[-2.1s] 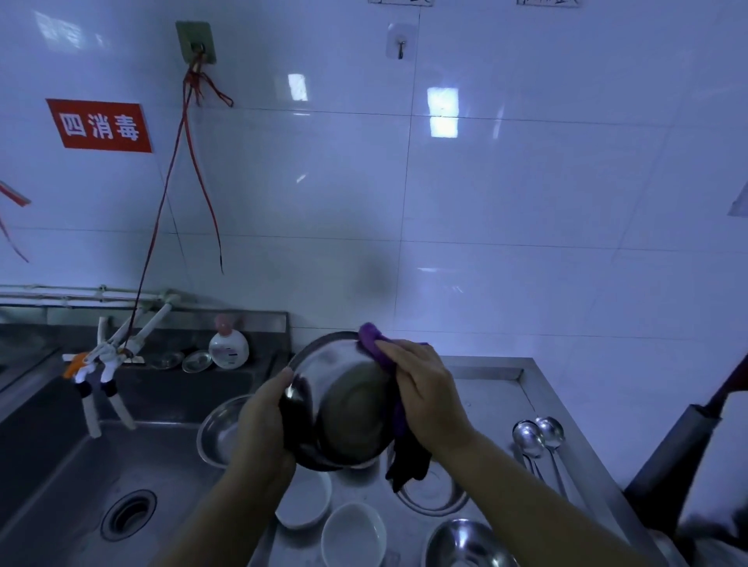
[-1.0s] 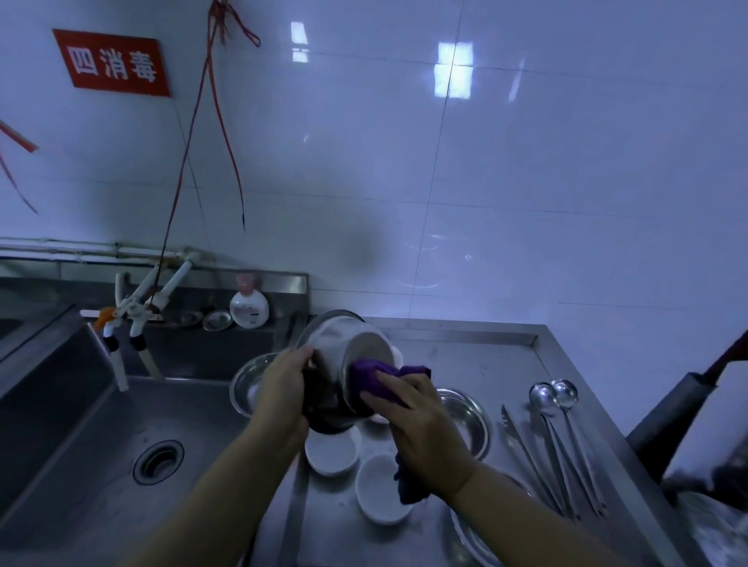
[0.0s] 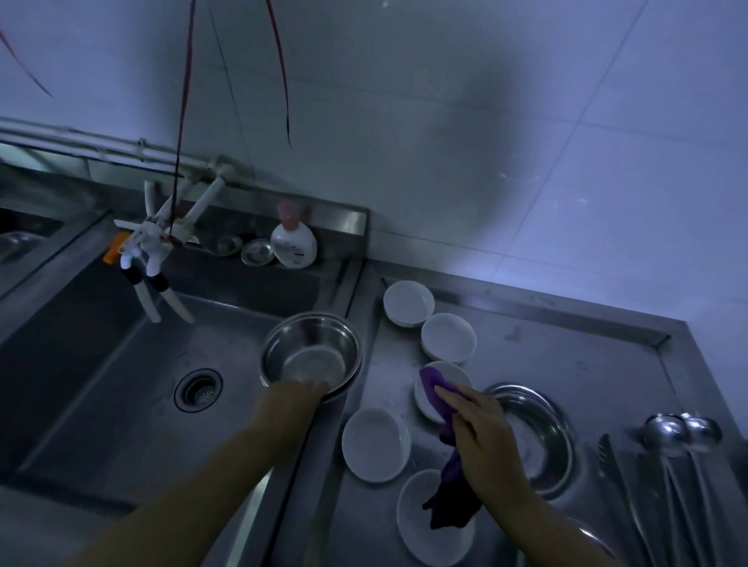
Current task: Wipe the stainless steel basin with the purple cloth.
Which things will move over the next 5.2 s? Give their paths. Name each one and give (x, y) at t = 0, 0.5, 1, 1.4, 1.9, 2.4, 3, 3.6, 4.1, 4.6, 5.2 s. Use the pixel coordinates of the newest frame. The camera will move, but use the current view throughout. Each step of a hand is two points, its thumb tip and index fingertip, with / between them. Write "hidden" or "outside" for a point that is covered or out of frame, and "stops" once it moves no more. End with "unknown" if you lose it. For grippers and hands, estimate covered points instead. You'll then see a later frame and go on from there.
purple cloth: (448, 438) (425, 441) (556, 487) outside outside outside outside (572, 484) (712, 390) (578, 471) (685, 459)
stainless steel basin: (581, 546) (581, 546) (581, 546) outside outside (631, 518) (697, 502) (599, 436) (601, 470) (586, 391) (673, 361)
left hand: (307, 410)/(319, 393) (303, 431)/(304, 415) (441, 500)/(455, 466) outside/(529, 559) (542, 563)/outside (547, 519)/(559, 541) outside/(686, 524) (527, 521)/(562, 457) (521, 540)/(566, 456) (511, 433)/(523, 410) (609, 448)/(608, 400)
right hand: (460, 416)/(439, 388) (440, 419)/(424, 388) (584, 464)/(571, 427) outside outside outside outside (594, 520)/(565, 495) (606, 433)/(574, 411) (522, 565)/(512, 472) (648, 496)/(624, 468)

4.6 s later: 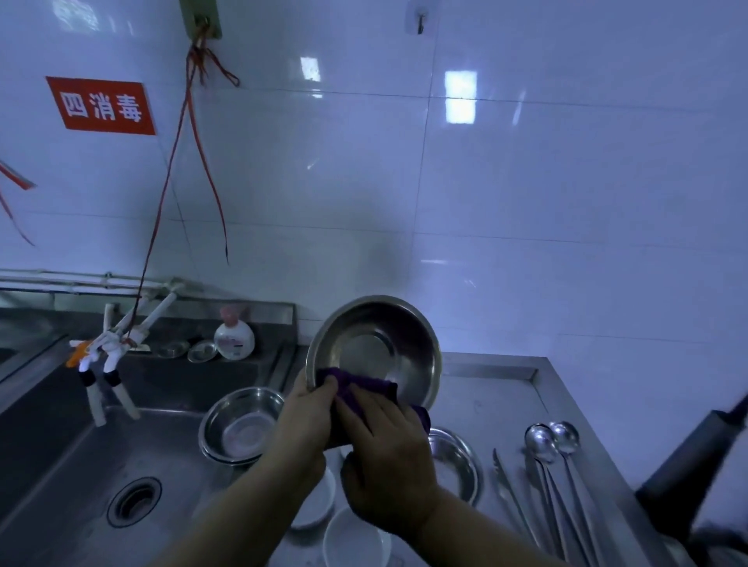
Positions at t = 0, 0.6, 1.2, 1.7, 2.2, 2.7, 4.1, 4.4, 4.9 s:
purple cloth: (365, 392) (390, 362) (384, 371) (376, 381) (376, 364) (385, 387) (412, 362) (363, 368) (392, 336)
stainless steel basin: (374, 357) (389, 327) (373, 345) (379, 356) (373, 335) (361, 379) (355, 410) (360, 394) (352, 403)
left hand: (332, 380)/(337, 367) (358, 363)/(357, 343) (337, 351)/(345, 335) (332, 373)/(360, 356) (350, 377)/(350, 352) (319, 361)/(341, 341) (335, 392)/(346, 396) (303, 350)/(361, 373) (321, 350)/(362, 363)
right hand: (345, 454)/(328, 395) (378, 382)/(369, 373) (392, 385)/(380, 387) (386, 394)/(368, 392) (347, 395)/(346, 373) (391, 396)/(383, 403) (395, 381)/(414, 335) (344, 416)/(339, 392) (402, 350)/(384, 328)

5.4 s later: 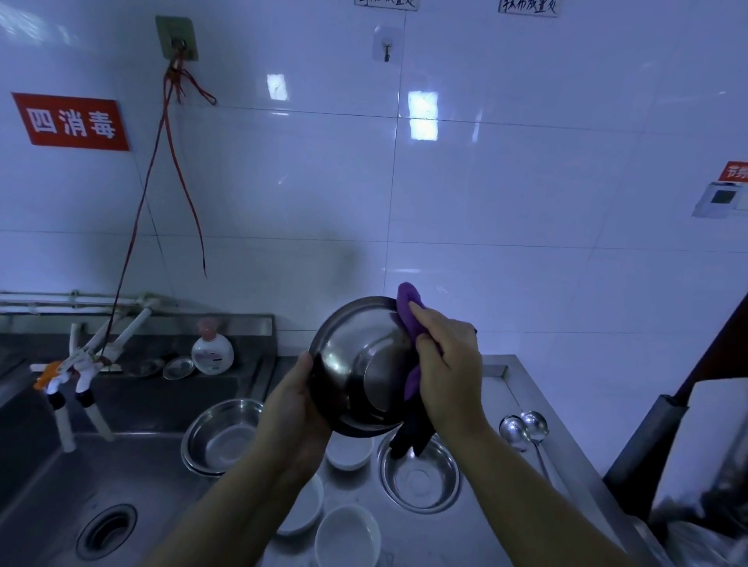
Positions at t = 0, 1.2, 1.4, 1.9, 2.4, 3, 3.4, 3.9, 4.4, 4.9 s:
purple cloth: (411, 362) (366, 357) (387, 370) (452, 389) (466, 413) (372, 439) (333, 434) (320, 441) (322, 442) (345, 452)
stainless steel basin: (365, 366) (357, 355) (365, 352) (386, 377) (404, 404) (268, 455) (220, 404) (224, 428) (227, 434) (221, 433)
left hand: (310, 354)/(348, 352) (330, 347)/(371, 354) (324, 343)/(362, 345) (344, 366)/(376, 362) (364, 367)/(396, 378) (260, 437)/(262, 436) (226, 419)/(233, 417) (206, 493)/(220, 469) (226, 488)/(219, 475) (263, 484)/(266, 479)
right hand: (426, 336)/(401, 306) (356, 395)/(338, 374) (371, 405)/(358, 380) (462, 370)/(446, 357) (459, 370)/(442, 346) (364, 402)/(346, 391) (336, 408)/(316, 395) (328, 417)/(309, 402) (330, 417)/(311, 401) (353, 423)/(338, 408)

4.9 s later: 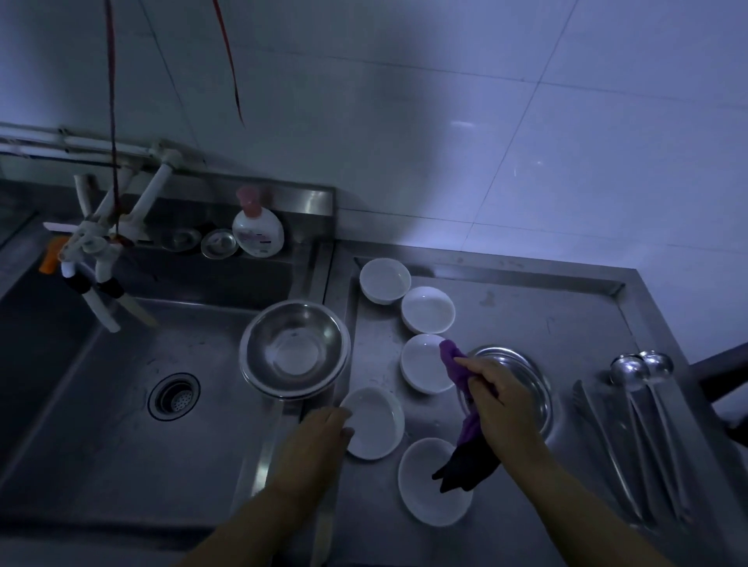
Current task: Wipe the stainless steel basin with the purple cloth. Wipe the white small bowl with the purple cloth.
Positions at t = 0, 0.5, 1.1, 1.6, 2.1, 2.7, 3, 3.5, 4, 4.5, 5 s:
purple cloth: (465, 421) (510, 437) (553, 455) (540, 438) (485, 369) (513, 426) (540, 385) (555, 375) (576, 458) (608, 414) (571, 389)
small white bowl: (373, 422) (368, 421) (381, 397) (443, 377) (424, 383) (452, 354) (473, 382) (498, 378) (527, 361) (536, 318) (496, 329)
left hand: (347, 425)/(348, 415) (361, 442)/(350, 444) (375, 434)/(374, 404) (450, 427)/(440, 381) (436, 414)/(446, 431) (480, 385)/(466, 364) (540, 395)/(542, 356) (577, 400)/(579, 357) (594, 385)/(625, 359) (585, 386)/(589, 303) (560, 386)/(520, 286)
right hand: (473, 379)/(455, 360) (505, 395)/(490, 379) (537, 410)/(529, 400) (535, 382)/(533, 354) (477, 410)/(489, 377) (484, 506)/(432, 483) (551, 456)/(515, 445) (552, 482)/(538, 398) (531, 503)/(522, 469) (539, 465)/(539, 429) (563, 413)/(547, 411)

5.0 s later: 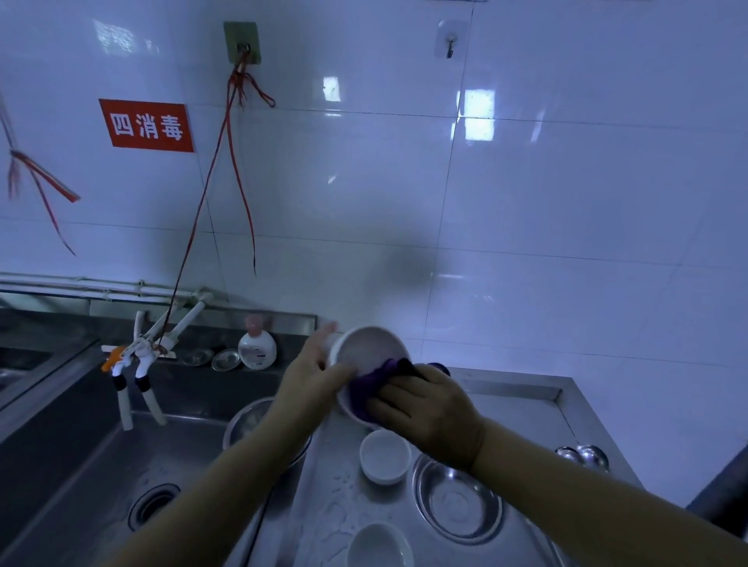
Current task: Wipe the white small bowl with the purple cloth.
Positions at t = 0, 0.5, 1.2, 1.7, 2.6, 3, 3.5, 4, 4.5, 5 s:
purple cloth: (380, 382) (369, 404) (362, 411) (376, 407) (393, 323) (402, 367) (409, 350) (402, 334) (403, 344) (391, 349)
small white bowl: (369, 372) (368, 390) (363, 392) (369, 393) (373, 376) (386, 374) (374, 338) (360, 332) (350, 332) (374, 356)
left hand: (357, 368)/(348, 330) (350, 374)/(363, 347) (342, 392)/(347, 361) (361, 427)/(372, 397) (371, 375)/(384, 360) (377, 385)/(393, 364) (356, 355)/(368, 337) (336, 341)/(351, 324) (320, 341)/(338, 329) (363, 361)/(377, 348)
right hand: (376, 394)/(370, 396) (370, 416)/(365, 415) (357, 435)/(353, 426) (383, 436)/(373, 427) (394, 346)/(383, 320) (411, 320)/(390, 316) (417, 323)/(415, 301) (407, 340)/(403, 321) (402, 355)/(398, 338) (401, 312)/(385, 297)

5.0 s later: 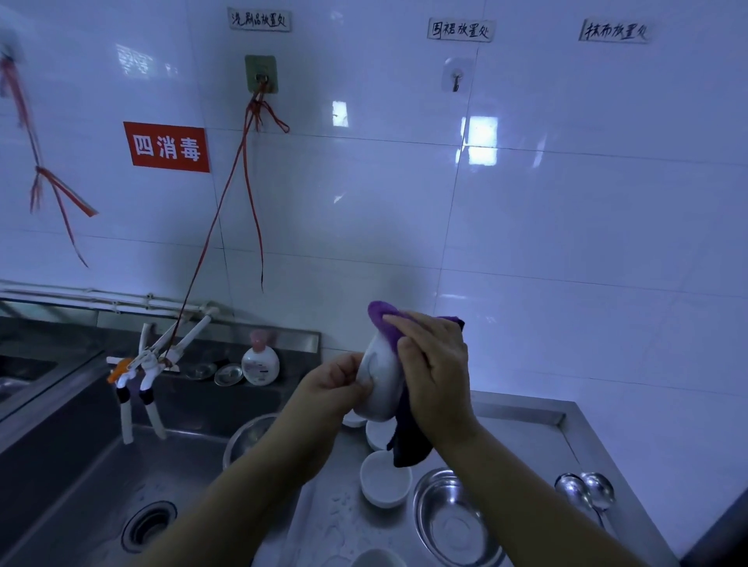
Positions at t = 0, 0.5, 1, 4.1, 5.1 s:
purple cloth: (397, 368) (408, 415) (402, 378) (408, 471) (459, 487)
small white bowl: (380, 374) (381, 357) (364, 362) (267, 450) (267, 450)
small white bowl: (386, 478) (386, 478) (386, 478) (386, 478) (379, 441)
left hand: (370, 379)/(383, 366) (347, 367)/(366, 346) (336, 362)/(355, 350) (341, 456)/(346, 456) (354, 454)/(358, 438)
right hand: (408, 332)/(392, 317) (433, 343)/(418, 319) (389, 400)/(391, 367) (409, 448)/(403, 434) (449, 466)/(440, 446)

